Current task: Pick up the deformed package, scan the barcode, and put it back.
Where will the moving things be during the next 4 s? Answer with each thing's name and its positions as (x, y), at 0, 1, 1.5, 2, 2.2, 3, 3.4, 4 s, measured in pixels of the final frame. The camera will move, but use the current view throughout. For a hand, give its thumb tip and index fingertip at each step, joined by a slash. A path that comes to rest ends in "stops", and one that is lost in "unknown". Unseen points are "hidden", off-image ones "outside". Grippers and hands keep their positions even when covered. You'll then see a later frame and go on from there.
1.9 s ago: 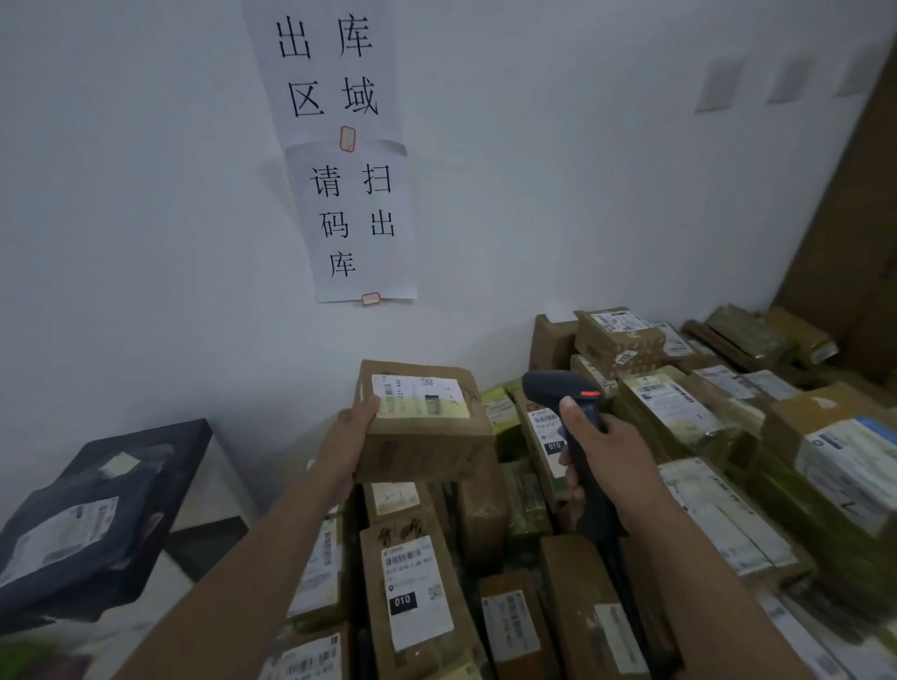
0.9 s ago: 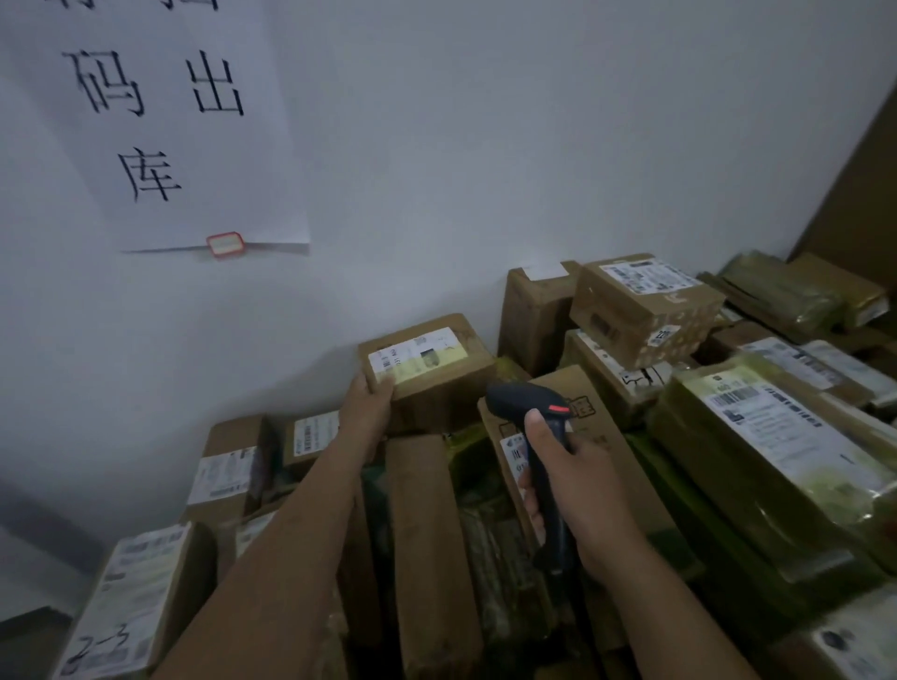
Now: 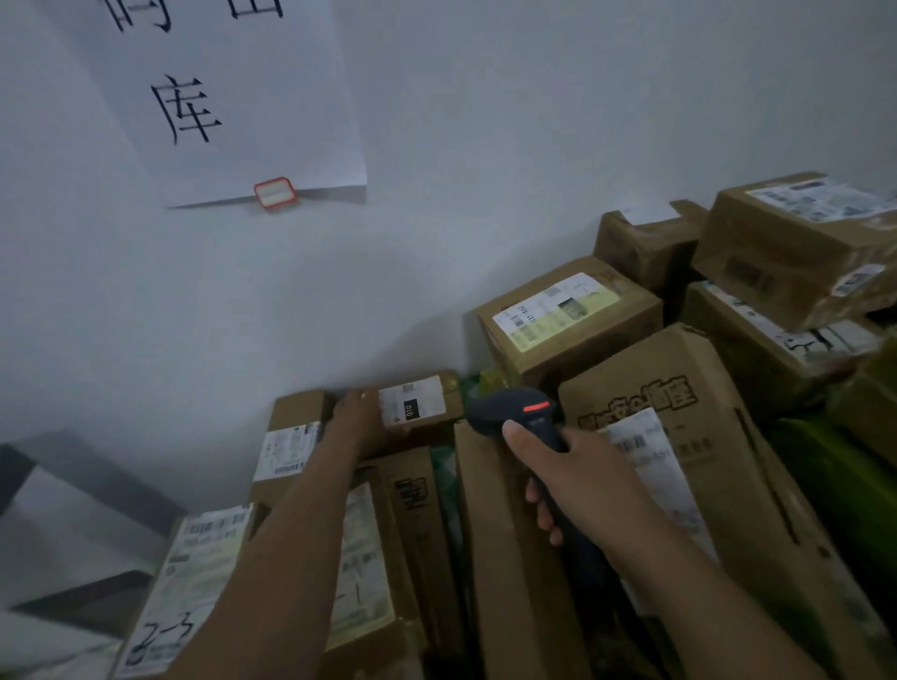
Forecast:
black barcode scanner: (535, 442) (597, 479) hidden hidden hidden hidden hidden (535, 398)
small cardboard box with 010 label: (409, 407) (355, 384) hidden hidden hidden hidden (115, 584) (378, 388)
left hand: (409, 431)/(388, 408) (368, 466)/(307, 380) outside/(13, 518) unknown
right hand: (507, 421)/(520, 465) (546, 444)/(554, 530) unknown

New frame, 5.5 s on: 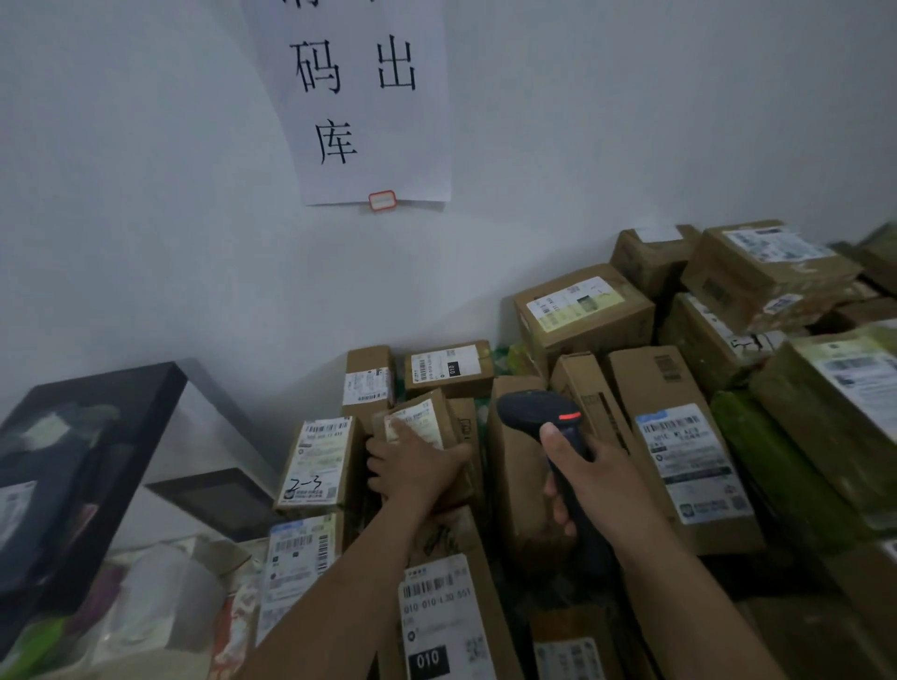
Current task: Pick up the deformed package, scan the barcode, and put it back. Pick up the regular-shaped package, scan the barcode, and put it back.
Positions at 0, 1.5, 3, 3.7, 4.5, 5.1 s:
black barcode scanner: (558, 440) outside (569, 348) (540, 365) (548, 406) (538, 412)
small taped box with yellowish label: (423, 437) outside (430, 344) (469, 332) stops
flat scribbled box marked 5-1: (465, 435) (465, 435) (465, 435) (465, 435) (459, 417) (454, 410)
left hand: (471, 443)/(388, 416) (322, 582)/(234, 487) (418, 359)/(397, 385) (449, 396)/(415, 378) (476, 439)/(416, 397) (444, 445)/(440, 409)
right hand: (545, 425)/(542, 464) outside (559, 329)/(552, 374) (526, 355)/(533, 393) (537, 394)/(538, 419) (526, 397)/(526, 422)

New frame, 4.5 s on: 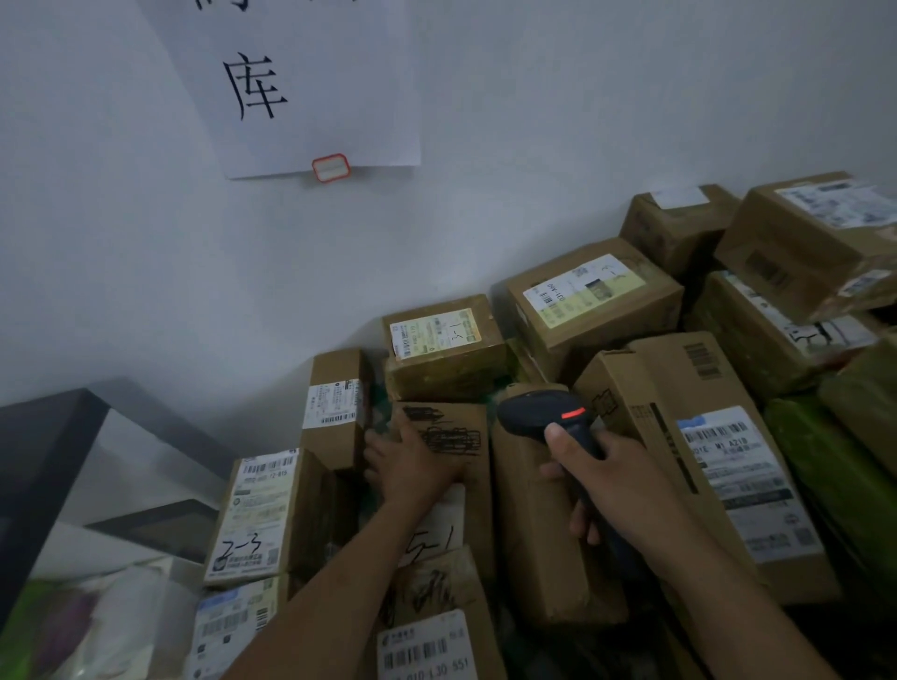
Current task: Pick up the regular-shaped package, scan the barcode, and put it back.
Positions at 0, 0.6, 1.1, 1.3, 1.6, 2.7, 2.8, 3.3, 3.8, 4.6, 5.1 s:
black barcode scanner: (563, 437) (549, 446) (558, 452) (589, 501) (607, 587) (664, 513) (646, 498) (603, 477) (638, 470) (633, 532) outside
flat scribbled box marked 5-1: (442, 488) (442, 490) (424, 429) (388, 425) (333, 437) (356, 441) (370, 432) (418, 447) (447, 521) (439, 535) (417, 585)
cardboard box with black handwriting and 010 label: (432, 624) (432, 624) (432, 624) (432, 624) (432, 624) (432, 624) (432, 624) (432, 624) (432, 624) (432, 624) outside
left hand: (470, 461)/(395, 411) (431, 475)/(424, 430) (397, 426)/(381, 391) (366, 413)/(356, 381) (313, 410)/(307, 376) (323, 402)/(326, 394) (331, 393)/(336, 380) (368, 403)/(353, 359) (395, 463)/(414, 451) (430, 515)/(426, 487) outside
right hand: (548, 423)/(550, 453) (534, 429)/(534, 457) (542, 436)/(550, 504) (570, 491)/(592, 575) (581, 597)/(614, 677) (640, 504)/(652, 586) (625, 492)/(632, 563) (587, 461)/(593, 522) (619, 449)/(613, 505) (610, 516)/(621, 575) outside

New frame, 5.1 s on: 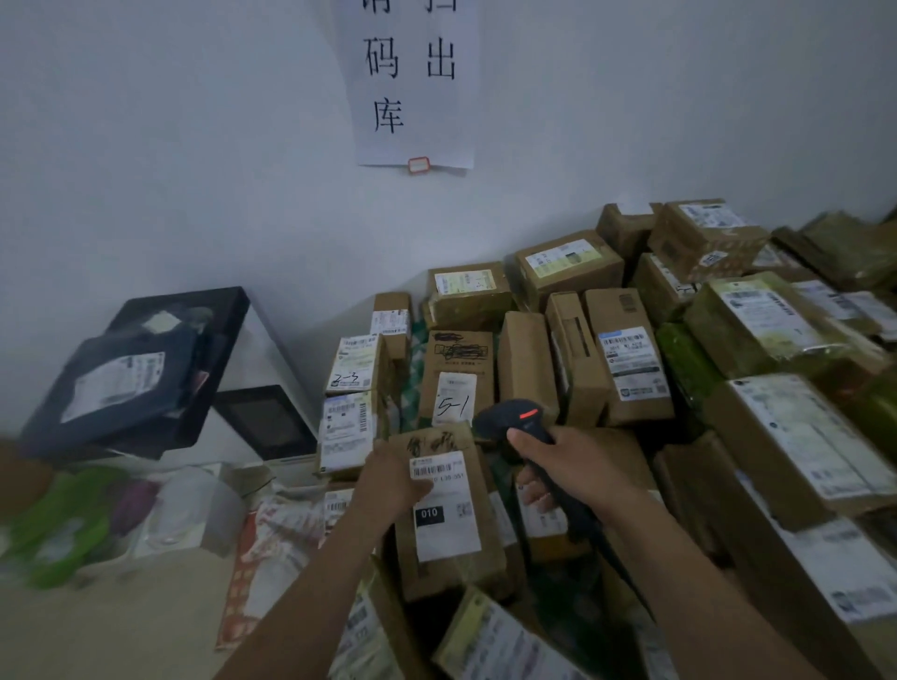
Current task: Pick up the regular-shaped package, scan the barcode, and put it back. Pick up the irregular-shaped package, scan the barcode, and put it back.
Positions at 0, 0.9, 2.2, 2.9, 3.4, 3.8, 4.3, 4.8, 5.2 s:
black barcode scanner: (524, 435) (557, 393) (602, 403) (699, 374) (693, 363) (680, 366) (644, 377) (559, 447) (557, 431)
cardboard box with black handwriting and 010 label: (446, 508) (460, 424) (442, 422) (566, 340) (561, 311) (575, 316) (581, 330) (566, 346) (566, 346)
worn cardboard box with tape across its label: (505, 530) (505, 530) (505, 530) (505, 530) (505, 530) (505, 530) (505, 530) (471, 525) (485, 542)
left hand: (429, 482)/(406, 455) (457, 482)/(413, 410) (447, 457)/(419, 417) (526, 348)/(513, 345) (510, 320)/(502, 327) (519, 319)/(504, 316) (519, 355)/(506, 344) (445, 469)/(449, 473) (451, 485)/(447, 485)
right hand: (508, 432)/(512, 449) (542, 383)/(533, 403) (587, 387)/(584, 425) (683, 357)/(670, 403) (680, 349)/(666, 390) (669, 352)/(657, 392) (627, 364)/(624, 402) (541, 441)/(557, 477) (541, 426)/(552, 456)

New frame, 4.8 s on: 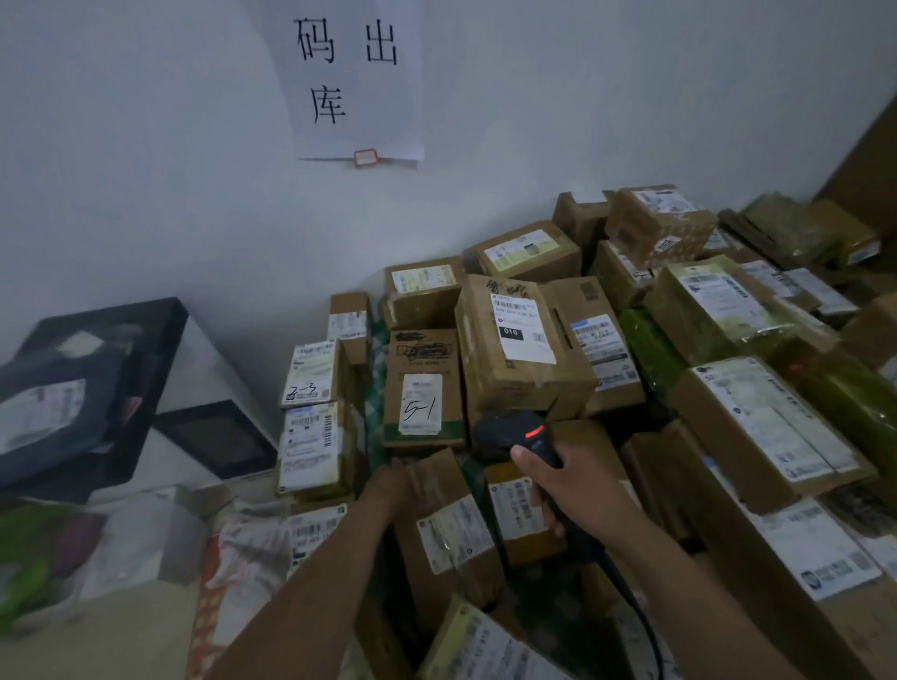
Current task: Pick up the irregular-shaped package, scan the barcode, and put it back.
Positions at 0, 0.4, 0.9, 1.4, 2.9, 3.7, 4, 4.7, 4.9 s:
black barcode scanner: (530, 451) (527, 434) (541, 428) (534, 434) (577, 428) (610, 331) (621, 330) (620, 471) (621, 483)
worn cardboard box with tape across its label: (446, 533) (462, 546) (471, 543) (409, 435) (421, 433) (525, 294) stops
left hand: (414, 480)/(419, 483) (422, 495)/(418, 495) (450, 496)/(439, 450) (376, 384)/(325, 370) (413, 335)/(376, 330) (530, 289)/(483, 256) (520, 285)/(495, 277) (548, 556)/(511, 467) (536, 570)/(509, 463)
right hand: (511, 447)/(530, 483) (511, 430)/(523, 461) (525, 422)/(529, 452) (520, 441)/(536, 466) (564, 434)/(563, 461) (602, 324)/(589, 341) (611, 324)/(595, 346) (601, 472)/(621, 507) (603, 486)/(624, 521)

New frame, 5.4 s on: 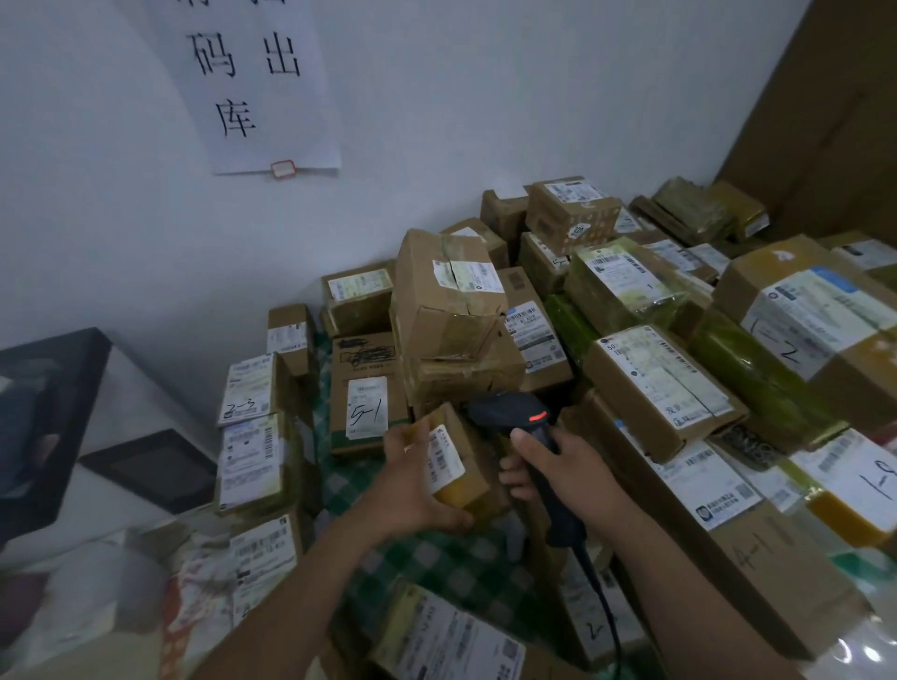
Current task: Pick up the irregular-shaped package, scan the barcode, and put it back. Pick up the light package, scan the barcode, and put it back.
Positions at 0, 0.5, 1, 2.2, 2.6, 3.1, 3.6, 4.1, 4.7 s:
black barcode scanner: (527, 435) (526, 415) (480, 438) (518, 430) (550, 442) (541, 460) (609, 578) (627, 636) outside
small orange-brown box: (455, 464) (456, 442) (379, 430) (400, 473) (459, 480) (460, 494) stops
long cardboard box marked 4-2: (474, 646) (474, 646) (474, 646) (474, 646) (474, 646) (474, 646) (474, 646) outside outside
left hand: (477, 521)/(424, 411) (459, 487)/(428, 425) (364, 459)/(339, 429) (384, 467)/(374, 474) (446, 479)/(439, 490) (449, 498)/(449, 491) (469, 581)/(455, 519) (489, 673)/(446, 604) outside
right hand: (509, 431)/(508, 449) (511, 402)/(500, 423) (473, 452)/(486, 471) (507, 437)/(522, 469) (537, 438)/(551, 478) (524, 462)/(550, 493) (589, 585)/(617, 625) (612, 647)/(625, 679) outside

